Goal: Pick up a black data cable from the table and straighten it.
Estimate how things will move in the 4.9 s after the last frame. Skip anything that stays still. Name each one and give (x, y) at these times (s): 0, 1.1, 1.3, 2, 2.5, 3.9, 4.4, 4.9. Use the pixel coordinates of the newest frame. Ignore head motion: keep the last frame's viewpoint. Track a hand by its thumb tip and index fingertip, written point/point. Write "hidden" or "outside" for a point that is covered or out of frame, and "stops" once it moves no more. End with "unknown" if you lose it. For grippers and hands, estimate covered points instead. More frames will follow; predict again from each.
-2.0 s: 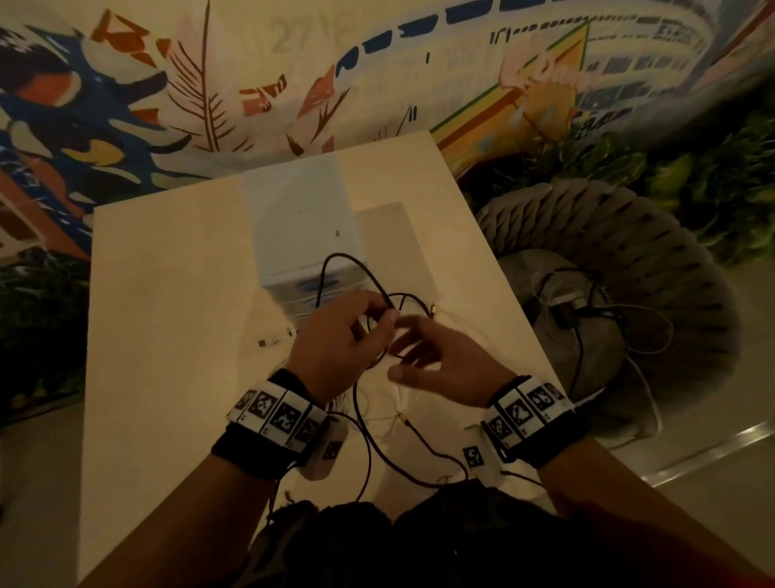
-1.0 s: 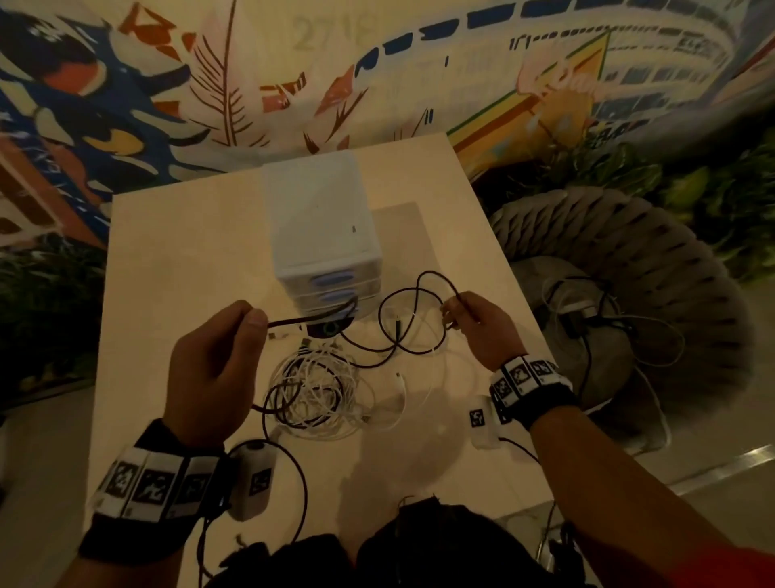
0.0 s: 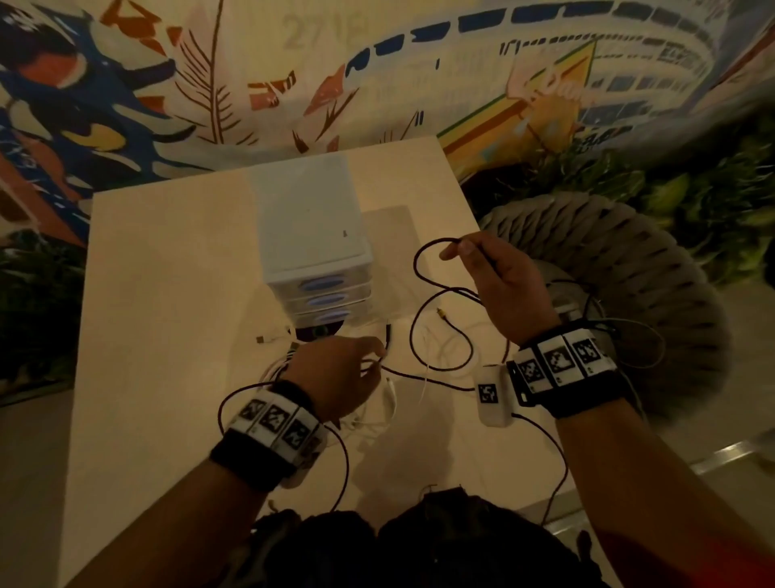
black cable with gold plugs: (448, 386) (350, 365) (347, 346) (380, 270) (331, 226) (306, 303) (332, 381) (393, 390)
left hand: (378, 357)/(388, 345) (252, 293)/(285, 279) (212, 297)/(254, 278) (355, 321)/(358, 316) (284, 283)/(309, 325) (261, 368)/(257, 392) (294, 471)/(301, 450) (407, 437)/(393, 440)
right hand: (468, 245)/(451, 256) (405, 371)/(398, 307) (347, 387)/(341, 361) (343, 285)/(354, 285) (363, 338)/(353, 335) (364, 377)/(383, 277) (391, 370)/(378, 382) (357, 475)/(365, 463)

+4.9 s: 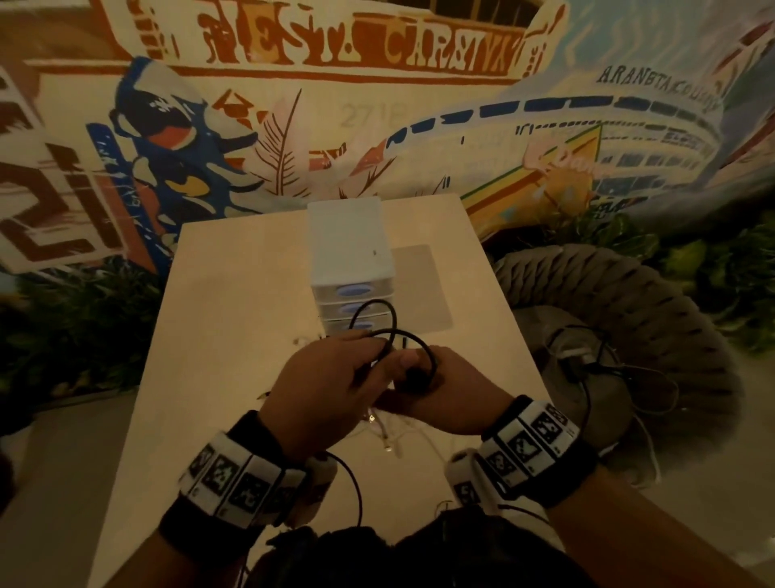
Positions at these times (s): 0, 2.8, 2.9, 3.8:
black cable with gold plugs: (400, 333) hidden hidden (354, 451)

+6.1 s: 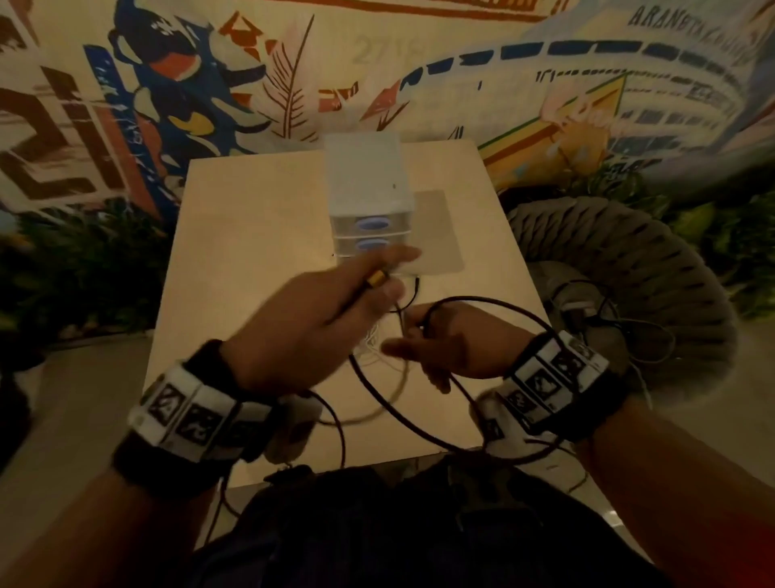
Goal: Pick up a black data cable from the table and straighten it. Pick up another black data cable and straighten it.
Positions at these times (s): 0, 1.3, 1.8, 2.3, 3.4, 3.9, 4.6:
black cable with gold plugs: (442, 445) (312, 366) (296, 375) (357, 309) (395, 344) (401, 361) (398, 354)
thin black data cable: (337, 325) (337, 325) (337, 325) (337, 325) (339, 300) (346, 299) (334, 316)
left hand: (398, 277)/(420, 246) (282, 264)/(284, 282) (165, 179)/(213, 223) (239, 211)/(274, 253) (306, 302)/(312, 316) (328, 300)/(331, 302) (329, 296)/(331, 304)
right hand: (387, 342)/(415, 367) (480, 448)/(473, 420) (339, 364)/(345, 382) (362, 271)/(362, 279) (345, 281)/(346, 279) (337, 275)/(340, 282) (337, 288)/(339, 288)

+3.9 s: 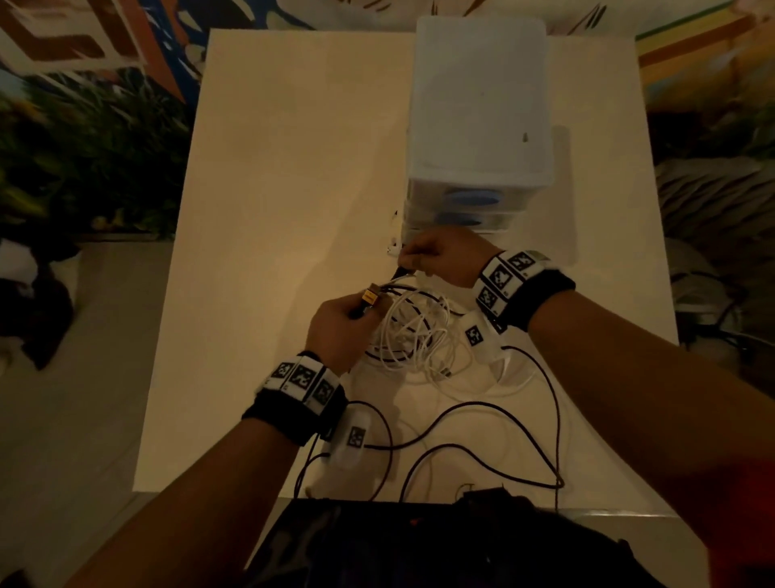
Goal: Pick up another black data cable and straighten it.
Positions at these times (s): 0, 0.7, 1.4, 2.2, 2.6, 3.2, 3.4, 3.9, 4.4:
black cable with gold plugs: (475, 404) (475, 400) (441, 407) (448, 408) (451, 407) (472, 409) (478, 399) (480, 399) (486, 397)
thin black data cable: (409, 291) (390, 311) (392, 311) (397, 318) (398, 318) (420, 320) (423, 317) (430, 323) (433, 330)
tangle of white cables: (414, 330) (414, 330) (397, 320) (404, 324) (405, 327) (426, 336) (424, 334) (428, 335) (432, 336)
left hand: (386, 296)/(389, 295) (389, 294)/(390, 303) (374, 308)/(374, 317) (360, 312)/(359, 304) (366, 309)/(356, 302) (412, 323)/(393, 267) (390, 311)/(380, 271) (382, 307)/(373, 278) (398, 306)/(362, 265)
right hand: (402, 257)/(403, 264) (399, 277)/(401, 272) (413, 317)/(426, 324) (439, 319)/(422, 309) (412, 328)/(423, 323) (433, 334)/(440, 332) (455, 326)/(460, 325) (484, 321)/(470, 314) (503, 321)/(513, 316)

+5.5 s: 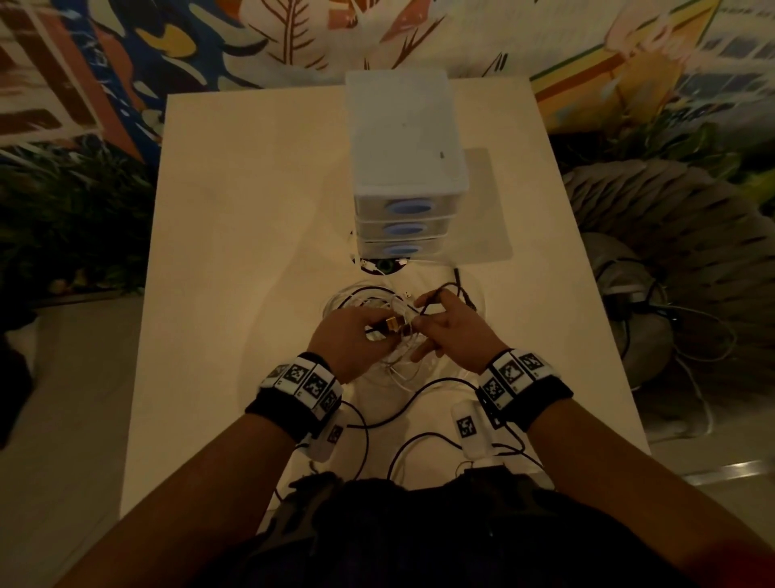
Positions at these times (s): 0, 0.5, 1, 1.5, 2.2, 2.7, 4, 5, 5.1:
thin black data cable: (418, 310) (396, 310) (400, 317) (388, 309) (412, 336) (405, 327) (386, 314) (393, 322) (395, 325)
left hand: (400, 335)/(405, 324) (384, 332)/(382, 333) (375, 338)/(384, 329) (350, 316)/(360, 320) (389, 346)/(391, 342) (388, 343)/(391, 338) (404, 341)/(385, 284) (381, 327)/(375, 289) (374, 328)/(373, 302)
right hand: (413, 315)/(415, 306) (426, 308)/(426, 306) (425, 331)/(411, 295) (417, 290)/(417, 302) (456, 331)/(425, 325) (423, 310)/(424, 314) (400, 316)/(389, 317) (405, 311)/(408, 311) (415, 307)/(424, 311)

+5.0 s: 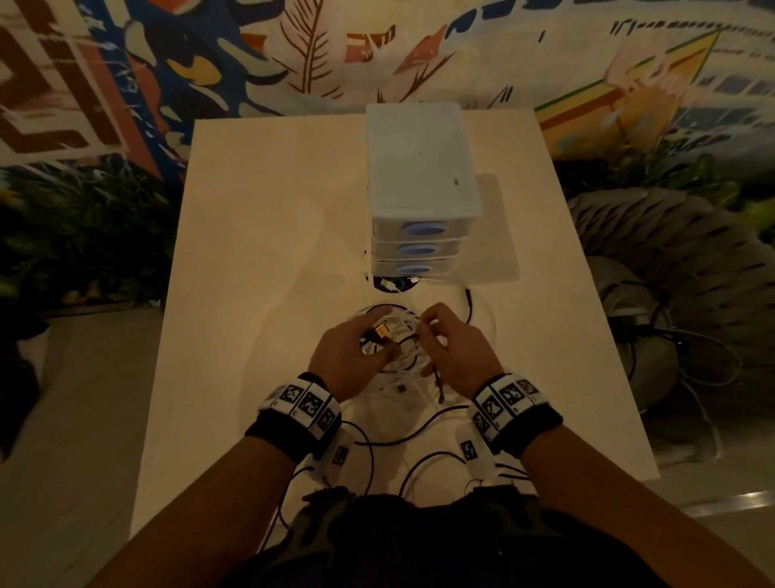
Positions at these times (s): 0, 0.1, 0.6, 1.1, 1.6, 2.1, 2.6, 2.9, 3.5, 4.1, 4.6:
black cable with gold plugs: (448, 409) (450, 407) (459, 402) (452, 409) (427, 428) (428, 428) (447, 408) (449, 407) (450, 409) (450, 396) (461, 392)
thin black data cable: (407, 338) (409, 341) (394, 327) (392, 331) (377, 370) (363, 383) (396, 389) (393, 384) (388, 385) (402, 349) (415, 320)
tangle of white cables: (404, 352) (405, 352) (400, 346) (400, 363) (396, 338) (401, 342) (404, 350) (400, 349) (400, 349) (411, 339) (424, 341)
left hand: (396, 343)/(389, 306) (389, 343)/(388, 319) (354, 319)/(357, 320) (382, 331)/(384, 329) (380, 331)/(362, 353) (363, 329)/(371, 333) (370, 326)/(381, 322) (367, 323)/(378, 322) (364, 322)/(371, 321) (390, 303)/(391, 297) (395, 320)/(396, 309)
right hand: (419, 327)/(422, 328) (428, 324)/(436, 328) (462, 334)/(478, 350) (390, 347)/(399, 343) (388, 378)/(381, 387) (387, 389)/(395, 384) (402, 312)/(404, 311) (397, 312)/(399, 310) (402, 318)/(401, 315) (417, 309)/(410, 305) (444, 300)/(447, 301)

